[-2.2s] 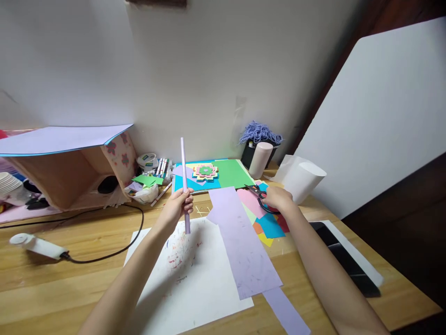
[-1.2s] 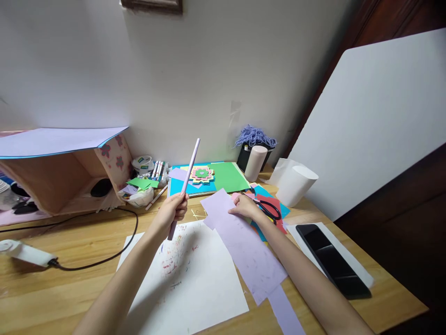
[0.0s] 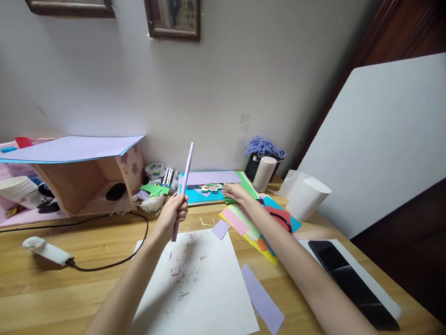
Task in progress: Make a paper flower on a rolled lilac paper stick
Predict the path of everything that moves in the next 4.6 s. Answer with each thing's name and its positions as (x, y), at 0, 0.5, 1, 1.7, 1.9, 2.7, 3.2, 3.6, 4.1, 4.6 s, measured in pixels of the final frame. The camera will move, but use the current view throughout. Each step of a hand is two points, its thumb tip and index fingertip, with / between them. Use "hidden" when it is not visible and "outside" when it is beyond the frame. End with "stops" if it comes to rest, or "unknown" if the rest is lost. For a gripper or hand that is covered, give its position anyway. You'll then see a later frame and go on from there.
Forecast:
rolled lilac paper stick: (183, 192) (191, 193) (191, 193) (193, 195) (193, 195) (193, 196) (213, 213) (217, 213) (218, 216) (216, 217)
narrow lilac paper strip: (262, 299) (258, 283) (246, 246) (250, 220) stops
small lilac paper scrap: (221, 229) (221, 229) (221, 229) (221, 229) (216, 231) (236, 211) stops
left hand: (188, 194)/(187, 201) (195, 197)/(194, 204) (195, 198)/(194, 204) (197, 199)/(195, 207) (196, 199)/(195, 206) (196, 200)/(195, 207) (215, 215)/(209, 224) (219, 219)/(215, 229) stops
right hand: (221, 186)/(224, 187) (262, 290)/(251, 256) (243, 242)/(243, 239) (229, 232)/(222, 224) (221, 228)/(220, 230) (215, 236)/(209, 220) (220, 213)/(215, 209) (222, 209)/(217, 211) (228, 203)/(219, 205) (231, 200)/(222, 197)

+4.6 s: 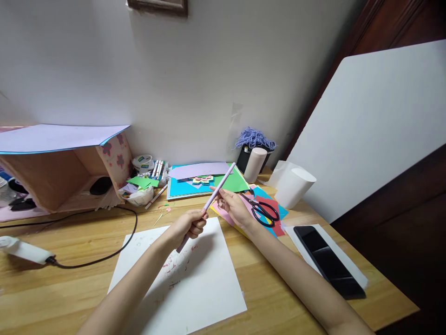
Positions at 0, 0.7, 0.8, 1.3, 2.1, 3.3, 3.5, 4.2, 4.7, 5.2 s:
rolled lilac paper stick: (206, 207) (209, 208) (209, 207) (208, 206) (194, 212) (189, 225) stops
black-handled scissors: (260, 209) (260, 209) (260, 209) (260, 209) (258, 204) (238, 231) (239, 231) (237, 232) stops
left hand: (208, 212)/(203, 219) (207, 210)/(208, 218) (208, 210)/(209, 217) (208, 208)/(207, 217) (186, 209)/(183, 220) (187, 226)/(181, 234) (186, 226)/(180, 234) (186, 226)/(180, 233) stops
right hand: (221, 190)/(212, 188) (223, 188)/(219, 189) (223, 188)/(218, 189) (222, 188)/(215, 190) (264, 211)/(266, 208) (236, 242)/(239, 230) stops

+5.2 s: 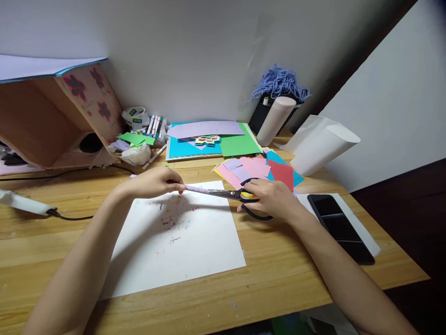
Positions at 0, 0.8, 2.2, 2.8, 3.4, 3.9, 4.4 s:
rolled lilac paper stick: (190, 188) (188, 171) (186, 193) (187, 195) (189, 192) (190, 192) (195, 198)
black-handled scissors: (240, 196) (271, 169) (273, 179) stops
left hand: (187, 188)/(180, 195) (180, 178)/(176, 180) (217, 196)/(214, 202) (220, 195)/(216, 197) (217, 192)/(217, 194) (218, 194)/(219, 195) (219, 197)/(216, 201)
right hand: (239, 206)/(246, 195) (269, 175)/(276, 176) (233, 197)/(229, 198) (234, 196)/(229, 192) (236, 195)/(232, 190) stops

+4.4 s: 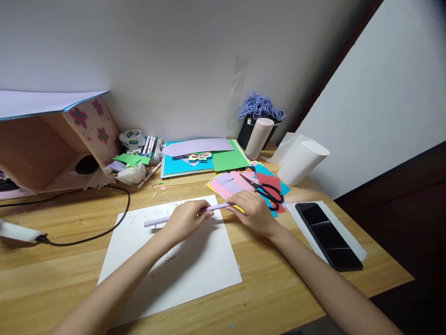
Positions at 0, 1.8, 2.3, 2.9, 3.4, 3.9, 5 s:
rolled lilac paper stick: (190, 214) (241, 176) (244, 174) (244, 175) (206, 190) (186, 199) (187, 203)
large lilac paper sheet: (198, 146) hidden hidden (214, 132) (208, 148) stops
layered multicolour paper flower: (199, 156) (199, 156) (199, 156) (215, 156) (154, 160) (165, 152) (169, 158)
right hand: (229, 206)/(227, 204) (245, 185)/(238, 192) (247, 184)/(240, 191) (246, 185)/(239, 192) (214, 204)/(208, 210) (193, 210)/(186, 217) (193, 211)/(186, 217)

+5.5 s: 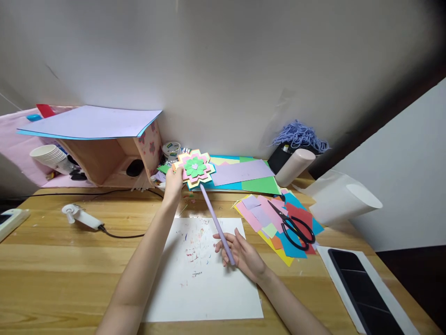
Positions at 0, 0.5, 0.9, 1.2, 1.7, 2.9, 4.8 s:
rolled lilac paper stick: (217, 223) (217, 221) (216, 217) (216, 216) (216, 217) (267, 188) (213, 230)
layered multicolour paper flower: (195, 167) (191, 166) (191, 163) (189, 162) (189, 162) (177, 158) (186, 169)
left hand: (183, 167)/(185, 167) (182, 166)/(184, 164) (183, 166)/(185, 164) (182, 165)/(184, 164) (182, 165)/(184, 164) (168, 161)/(171, 158) (177, 167)/(177, 167)
right hand: (237, 228)/(217, 238) (226, 238)/(220, 243) (226, 239)/(223, 248) (226, 238)/(223, 247) (225, 238)/(221, 246) (271, 179)/(263, 182) (213, 233)/(205, 231)

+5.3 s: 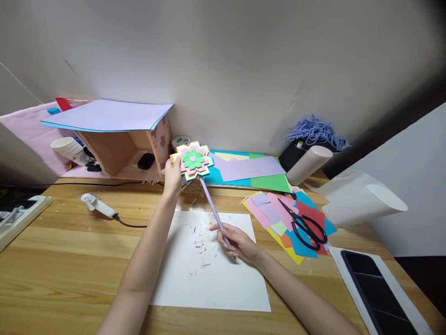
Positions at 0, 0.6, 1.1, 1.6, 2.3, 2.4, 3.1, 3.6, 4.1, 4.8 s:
rolled lilac paper stick: (217, 217) (218, 217) (219, 217) (219, 216) (218, 215) (218, 214) (218, 215) (216, 216) (213, 212) (264, 192)
layered multicolour paper flower: (192, 159) (196, 158) (201, 160) (200, 160) (198, 159) (198, 159) (199, 159) (193, 157) (188, 155) (199, 174)
left hand: (181, 156)/(181, 158) (182, 156)/(182, 157) (186, 157)/(187, 157) (186, 157)/(187, 157) (183, 156)/(183, 157) (183, 156)/(183, 157) (184, 156)/(185, 156) (179, 155)/(180, 156) (174, 153)/(174, 155) (196, 191)/(199, 182)
right hand: (223, 231)/(213, 230) (222, 228)/(216, 230) (223, 226)/(216, 229) (223, 226)/(217, 228) (223, 226)/(217, 229) (224, 226)/(217, 229) (224, 225)/(216, 228) (224, 226)/(212, 227) (221, 233)/(212, 231) (275, 219)/(273, 213)

